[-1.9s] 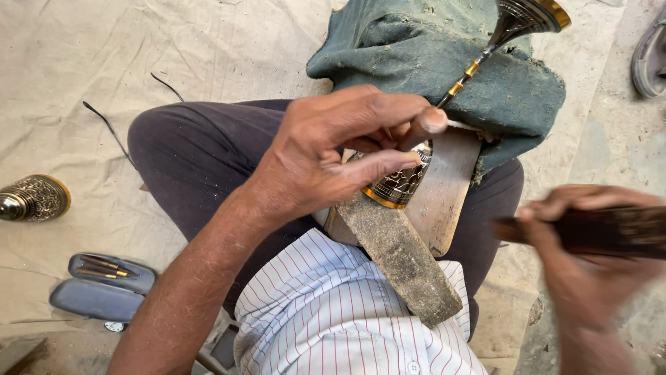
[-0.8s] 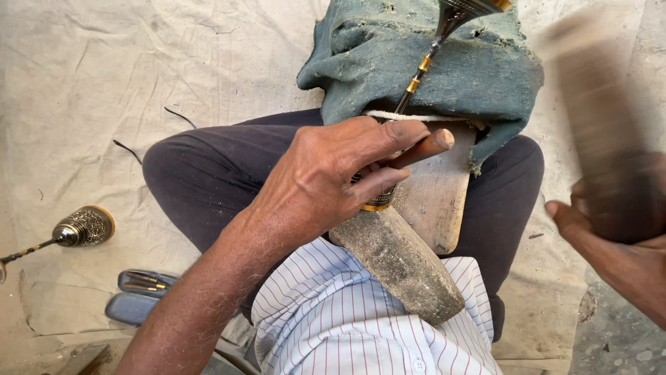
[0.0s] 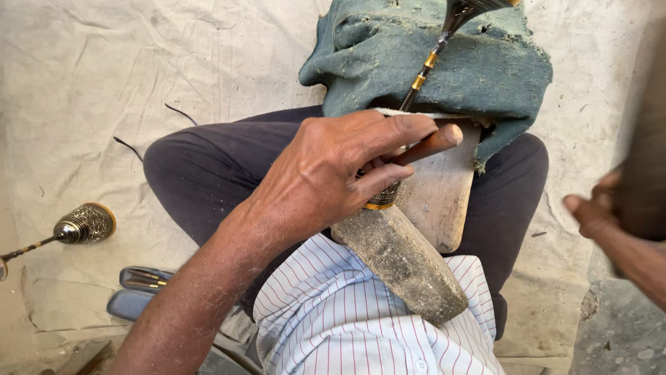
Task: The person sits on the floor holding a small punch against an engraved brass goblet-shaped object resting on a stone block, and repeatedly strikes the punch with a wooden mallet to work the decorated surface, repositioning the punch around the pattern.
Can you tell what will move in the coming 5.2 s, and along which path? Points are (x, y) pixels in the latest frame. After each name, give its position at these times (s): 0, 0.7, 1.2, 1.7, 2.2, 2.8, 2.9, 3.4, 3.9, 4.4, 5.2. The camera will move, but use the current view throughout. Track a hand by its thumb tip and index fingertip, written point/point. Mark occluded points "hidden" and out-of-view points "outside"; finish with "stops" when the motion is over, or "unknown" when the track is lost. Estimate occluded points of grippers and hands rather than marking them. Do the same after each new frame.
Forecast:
wooden mallet: (647, 156) (566, 160) (656, 148) outside (586, 148) outside (583, 149) outside (657, 150) outside (605, 138)
small wooden-handled punch: (421, 149) (422, 149) (424, 145) (426, 142) (425, 143) (424, 128) (427, 136) (427, 136) (424, 120) (429, 124) (429, 135)
left hand: (408, 177)/(431, 120) (411, 177)/(435, 118) (410, 177)/(438, 117) (411, 171)/(437, 110) (410, 175)/(438, 114) (412, 164)/(434, 100) (413, 169)/(436, 106) (412, 171)/(436, 112) (413, 160)/(439, 96) (414, 164)/(435, 105) (414, 168)/(440, 107)
right hand: (575, 212)/(603, 220) (575, 213)/(602, 213) (579, 219)/(605, 218) (585, 215)/(611, 213) (587, 213)/(613, 209) (593, 223)/(621, 208) (591, 223)/(622, 205) (592, 212)/(624, 200) (578, 219)/(605, 189) (625, 200)/(626, 189) (617, 206)/(631, 193)

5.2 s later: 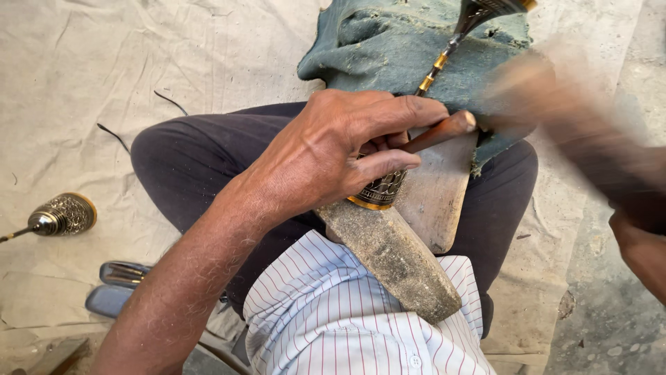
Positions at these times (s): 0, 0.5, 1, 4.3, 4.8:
wooden mallet: (588, 146) (575, 139) (570, 137) hidden hidden
small wooden-handled punch: (432, 136) (434, 134) (434, 132) (417, 127) (426, 133)
left hand: (414, 168)/(444, 109) (411, 168)/(441, 109) (412, 169)/(441, 106) (409, 156)/(416, 100) (411, 162)/(424, 113)
right hand: (595, 211)/(609, 199) (610, 196)/(615, 170) (616, 196)/(619, 183) unknown

